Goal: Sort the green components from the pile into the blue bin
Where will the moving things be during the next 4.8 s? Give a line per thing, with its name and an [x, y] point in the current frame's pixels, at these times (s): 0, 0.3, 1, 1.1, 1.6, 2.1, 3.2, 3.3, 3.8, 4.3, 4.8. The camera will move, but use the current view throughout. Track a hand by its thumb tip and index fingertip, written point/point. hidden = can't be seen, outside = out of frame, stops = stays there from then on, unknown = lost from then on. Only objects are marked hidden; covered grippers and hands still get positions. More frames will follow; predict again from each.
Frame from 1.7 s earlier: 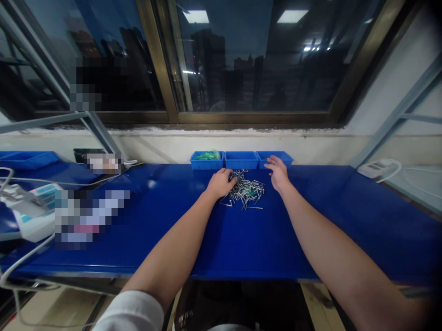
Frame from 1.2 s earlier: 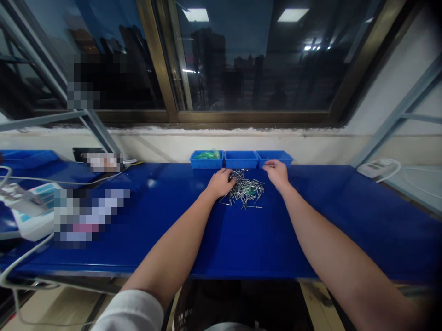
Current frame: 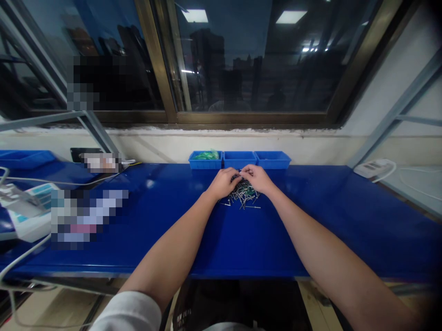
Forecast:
small bunch of dark screws: [240, 173] [241, 172] [243, 172] [242, 172] [264, 162] hidden hidden hidden hidden hidden hidden
small bunch of dark screws: hidden hidden hidden hidden hidden hidden hidden [240, 174] [244, 170] [243, 172] [249, 169]
left hand: [241, 178]/[242, 177] [239, 175]/[239, 177] [238, 175]/[238, 178] [238, 176]/[238, 178] [236, 176]/[234, 169] [237, 179]/[234, 172] [237, 180]/[237, 175] [238, 179]/[238, 173] [242, 179]/[244, 176] [235, 174]/[237, 175] [236, 174]/[236, 168]
right hand: [240, 174]/[241, 174] [242, 175]/[244, 174] [245, 175]/[244, 173] [246, 174]/[243, 173] [260, 164]/[261, 157] [257, 169]/[260, 160] [244, 177]/[243, 178] [243, 174]/[243, 176] [239, 175]/[240, 167] [244, 175]/[245, 174] [251, 169]/[251, 168]

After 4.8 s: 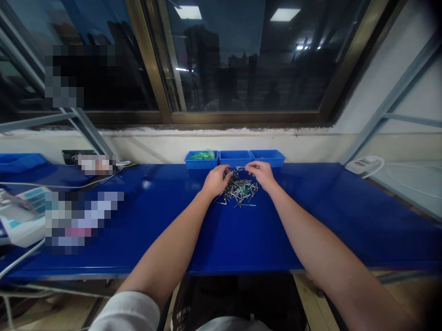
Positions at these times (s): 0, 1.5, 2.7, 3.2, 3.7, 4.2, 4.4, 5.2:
right hand: [246, 168]/[246, 167] [240, 179]/[242, 181] [236, 172]/[236, 173] [244, 169]/[248, 156] [239, 172]/[245, 157] [240, 179]/[242, 177] [239, 180]/[242, 181] [240, 173]/[241, 175]

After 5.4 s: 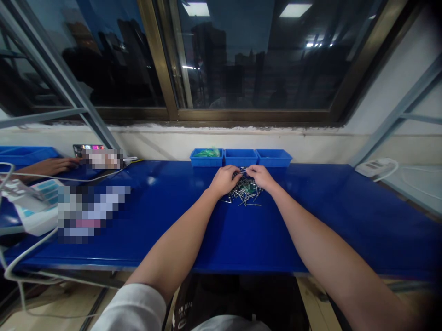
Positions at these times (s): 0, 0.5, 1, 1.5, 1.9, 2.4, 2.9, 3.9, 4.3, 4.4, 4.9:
left hand: [242, 175]/[241, 174] [240, 173]/[239, 176] [241, 173]/[238, 168] [236, 172]/[231, 164] [236, 174]/[232, 167] [239, 178]/[236, 171] [239, 179]/[237, 173] [241, 174]/[242, 175] [238, 172]/[236, 165] stops
right hand: [246, 170]/[247, 175] [243, 171]/[244, 172] [246, 168]/[244, 166] [247, 169]/[250, 154] [247, 172]/[251, 155] [249, 179]/[247, 179] [246, 177]/[246, 179] [243, 171]/[243, 172] [248, 168]/[248, 159] [248, 168]/[250, 156] [244, 170]/[249, 156]

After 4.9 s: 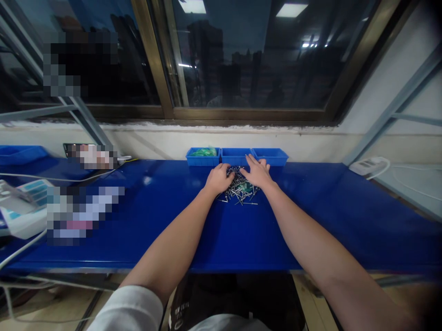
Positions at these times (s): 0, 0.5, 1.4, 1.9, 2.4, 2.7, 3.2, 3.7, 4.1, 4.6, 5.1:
left hand: [233, 173]/[231, 166] [232, 174]/[231, 168] [235, 178]/[235, 174] [237, 176]/[238, 172] [237, 172]/[239, 173] [233, 171]/[235, 174] [235, 172]/[234, 166] [233, 173]/[231, 167] [238, 179]/[234, 172] [238, 179]/[235, 172] [237, 174]/[237, 176]
right hand: [241, 169]/[246, 155] [243, 169]/[249, 155] [241, 177]/[242, 179] [244, 167]/[243, 172] [243, 163]/[248, 177] [241, 164]/[242, 170] [251, 165]/[249, 165] [258, 167]/[263, 153] [245, 177]/[244, 173] [243, 174]/[243, 177] [241, 168]/[244, 173]

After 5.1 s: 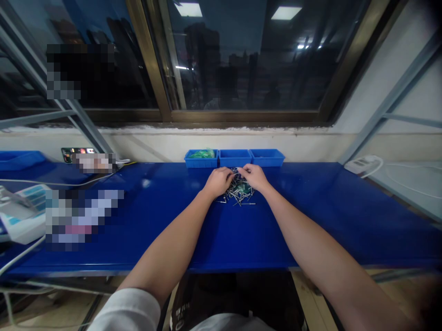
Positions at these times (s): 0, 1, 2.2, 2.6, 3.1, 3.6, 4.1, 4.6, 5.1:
left hand: [235, 175]/[235, 177] [232, 176]/[230, 169] [234, 179]/[232, 175] [233, 177]/[233, 171] [234, 174]/[235, 174] [233, 172]/[234, 172] stops
right hand: [238, 169]/[241, 174] [254, 166]/[260, 153] [237, 179]/[238, 181] [239, 171]/[240, 176] [238, 167]/[239, 178] [241, 168]/[239, 167] [246, 168]/[253, 154] [239, 175]/[245, 156] [241, 174]/[238, 171]

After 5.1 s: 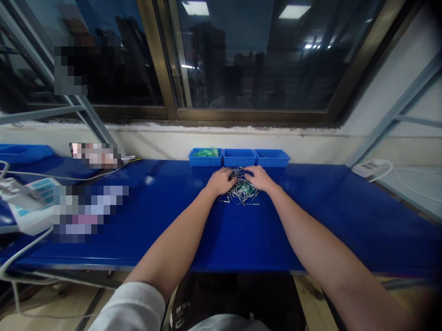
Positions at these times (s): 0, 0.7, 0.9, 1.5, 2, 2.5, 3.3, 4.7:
small bunch of dark screws: hidden [242, 177] [243, 176] [241, 176] [242, 175] [241, 171] [260, 163] hidden
right hand: [245, 174]/[242, 170] [241, 180]/[239, 178] [242, 179]/[241, 177] [240, 180]/[238, 177] [240, 178]/[239, 179] [242, 169]/[244, 178] [256, 164]/[256, 160] [240, 177]/[239, 168]

